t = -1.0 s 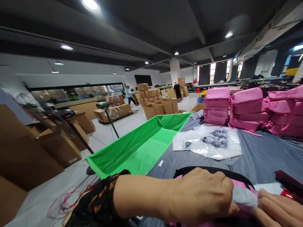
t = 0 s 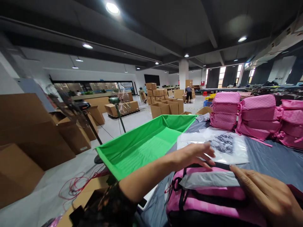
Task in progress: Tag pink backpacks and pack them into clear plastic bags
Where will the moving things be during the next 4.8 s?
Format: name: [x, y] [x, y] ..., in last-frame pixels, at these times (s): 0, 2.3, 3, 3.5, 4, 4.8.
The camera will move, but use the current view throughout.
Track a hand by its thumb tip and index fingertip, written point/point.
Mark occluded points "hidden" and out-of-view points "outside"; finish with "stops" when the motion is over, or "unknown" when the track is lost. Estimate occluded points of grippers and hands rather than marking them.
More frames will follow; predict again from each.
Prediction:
pink and black backpack: [208, 201] hidden hidden [211, 214] [212, 221] [207, 201]
translucent white wrapping strip: [209, 180] hidden hidden [216, 184] [219, 186] [210, 163]

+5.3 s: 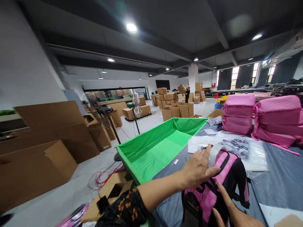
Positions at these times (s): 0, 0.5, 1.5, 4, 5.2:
pink and black backpack: [215, 189] [225, 182] [241, 197] [224, 189] [223, 182]
translucent white wrapping strip: [214, 154] [222, 157] stops
left hand: [219, 170]/[212, 147] [232, 162]/[227, 155] [218, 169]/[223, 155] [219, 216]/[213, 208] [213, 194]/[209, 189]

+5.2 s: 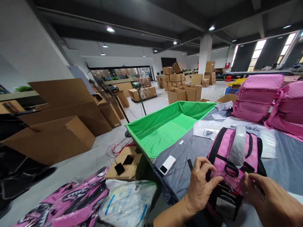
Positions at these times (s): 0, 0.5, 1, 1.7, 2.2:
translucent white wrapping sheet: hidden [242, 198] [243, 199] [225, 192] [224, 188]
left hand: [222, 177]/[217, 172] [222, 156]/[219, 158] [219, 155]/[220, 162] [228, 164]/[216, 169] [219, 159]/[217, 164]

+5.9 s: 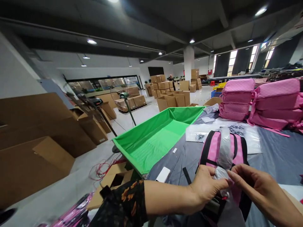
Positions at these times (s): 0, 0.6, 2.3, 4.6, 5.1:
pink and black backpack: [223, 167] [222, 165] [227, 173] hidden [217, 172]
translucent white wrapping sheet: [223, 180] [224, 188] hidden hidden hidden
left hand: [236, 183]/[228, 187] [227, 168]/[221, 184] [207, 182]/[209, 176] unknown

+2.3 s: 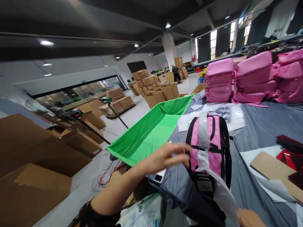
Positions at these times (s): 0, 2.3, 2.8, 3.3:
pink and black backpack: [208, 153] hidden [209, 152] [201, 145]

